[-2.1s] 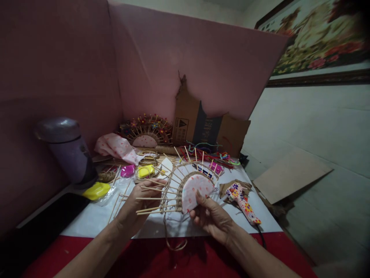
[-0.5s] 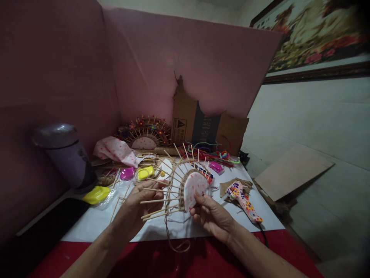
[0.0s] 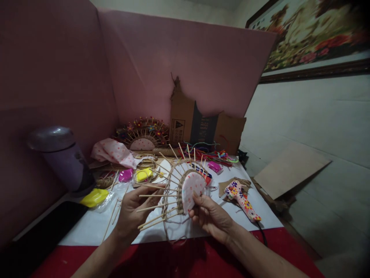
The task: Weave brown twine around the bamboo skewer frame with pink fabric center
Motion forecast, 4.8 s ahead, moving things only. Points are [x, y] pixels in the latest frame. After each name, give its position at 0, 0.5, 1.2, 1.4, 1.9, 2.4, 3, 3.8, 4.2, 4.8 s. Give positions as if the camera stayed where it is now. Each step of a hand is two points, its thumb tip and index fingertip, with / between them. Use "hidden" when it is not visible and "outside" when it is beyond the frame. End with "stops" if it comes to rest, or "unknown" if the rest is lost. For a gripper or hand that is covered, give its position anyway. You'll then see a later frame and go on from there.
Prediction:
bamboo skewer fan frame with pink fabric center and woven twine: [186, 188] [183, 189] [187, 188] [186, 189] [186, 189] [185, 190] [171, 190] [170, 191] [172, 191] [184, 191]
floral hot glue gun: [240, 197] [240, 197] [239, 192] [237, 192] [252, 188] [241, 194] [194, 196] [191, 195] [193, 194] [238, 177]
left hand: [164, 195]/[164, 189] [162, 189]/[163, 186] [165, 192]/[164, 185] [164, 193]/[164, 187] [165, 192]/[166, 186] [165, 193]/[167, 190] [166, 194]/[169, 194] [165, 194]/[171, 191] [165, 193]/[170, 191] [165, 193]/[167, 193]
right hand: [192, 194]/[192, 200] [191, 201]/[196, 237] [234, 198]/[240, 193] [238, 197]/[239, 193] [247, 191]/[250, 190] [238, 200]/[228, 208] [193, 204]/[187, 223] [190, 204]/[187, 219] [192, 202]/[187, 219] [231, 187]/[222, 189]

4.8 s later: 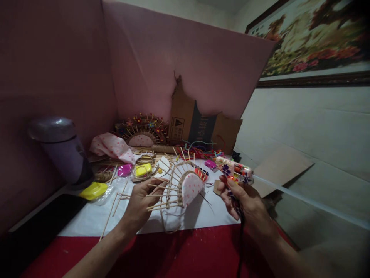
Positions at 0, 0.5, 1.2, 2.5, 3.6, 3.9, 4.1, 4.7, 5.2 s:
bamboo skewer fan frame with pink fabric center and woven twine: [185, 185] [187, 184] [181, 173] [179, 175] stops
floral hot glue gun: [235, 173] [235, 193] [238, 198] stops
right hand: [229, 181]/[220, 183] [238, 198]/[239, 190] [181, 185]/[176, 188] [181, 188]/[174, 186] [178, 195]/[170, 190] [179, 192]/[172, 188] [181, 192]/[173, 186] [182, 195]/[173, 185] [184, 195]/[175, 183]

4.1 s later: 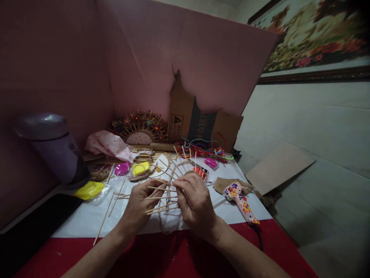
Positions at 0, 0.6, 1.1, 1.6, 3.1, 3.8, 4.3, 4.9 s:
bamboo skewer fan frame with pink fabric center and woven twine: [177, 174] [178, 175] [178, 175] [179, 175] [179, 180] [195, 177] [199, 174] [211, 163]
left hand: [167, 187]/[170, 188] [168, 187]/[171, 186] [168, 187]/[170, 186] [169, 187]/[170, 186] [158, 180]/[152, 187] [166, 189]/[165, 184] [169, 191]/[171, 186] [163, 188]/[167, 182]
right hand: [179, 192]/[171, 186] [180, 195]/[171, 185] [182, 194]/[173, 183] [181, 197]/[171, 183] [172, 211]/[161, 221] [193, 182]/[186, 186] [199, 179]/[191, 179] [206, 171]/[204, 171]

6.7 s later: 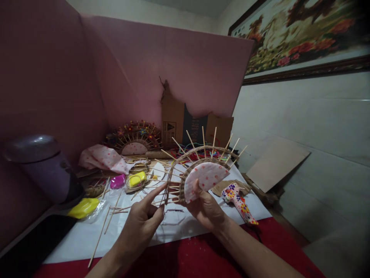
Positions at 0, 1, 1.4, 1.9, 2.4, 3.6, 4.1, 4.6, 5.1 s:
left hand: [165, 206]/[165, 184] [166, 208]/[166, 183] [162, 206]/[165, 195] [163, 205]/[165, 194] [158, 205]/[163, 195] [165, 210]/[172, 198] [166, 210]/[166, 187] [164, 211]/[168, 191] [170, 210]/[173, 208]
right hand: [196, 178]/[183, 180] [197, 178]/[179, 181] [200, 174]/[189, 175] [200, 174]/[190, 174] [200, 173]/[193, 174] [200, 173]/[188, 178] [197, 175]/[187, 180] [197, 177]/[184, 181] [199, 175]/[184, 182]

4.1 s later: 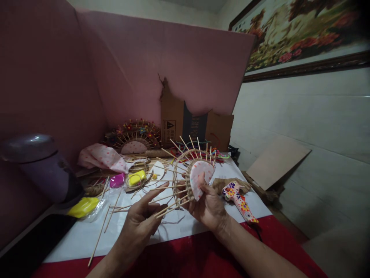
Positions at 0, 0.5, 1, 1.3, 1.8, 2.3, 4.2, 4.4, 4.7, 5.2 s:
bamboo skewer fan frame with pink fabric center and woven twine: [195, 173] [195, 175] [196, 173] [195, 173] [193, 174] [192, 174] hidden hidden [180, 184] [177, 188]
floral hot glue gun: [237, 197] [237, 197] [237, 197] [237, 197] [237, 197] [237, 197] [237, 195] [234, 195] [235, 192] [205, 191]
left hand: [165, 209]/[165, 186] [164, 210]/[167, 190] [169, 209]/[173, 207] [167, 207]/[171, 198] [164, 211]/[165, 198] [170, 209]/[165, 214] unknown
right hand: [197, 174]/[186, 179] [196, 175]/[184, 180] [199, 174]/[183, 181] [197, 176]/[183, 179] [195, 178]/[186, 182] [194, 179]/[185, 183] [234, 206]/[241, 195] [232, 202]/[237, 197] [236, 200]/[238, 198] [208, 196]/[206, 216]

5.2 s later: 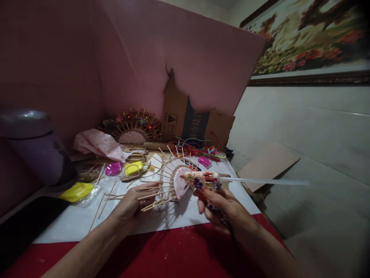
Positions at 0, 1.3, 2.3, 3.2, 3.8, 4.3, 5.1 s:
bamboo skewer fan frame with pink fabric center and woven twine: [175, 181] [169, 175] [170, 175] [176, 180] [173, 173] stops
floral hot glue gun: [204, 185] [184, 182] [184, 183] [220, 191] [223, 195] stops
right hand: [206, 190]/[203, 209] [184, 186]/[182, 205] [184, 186]/[180, 205] [222, 197]/[222, 188] [169, 182]/[166, 182] [165, 183]/[161, 183] [167, 181]/[165, 184]

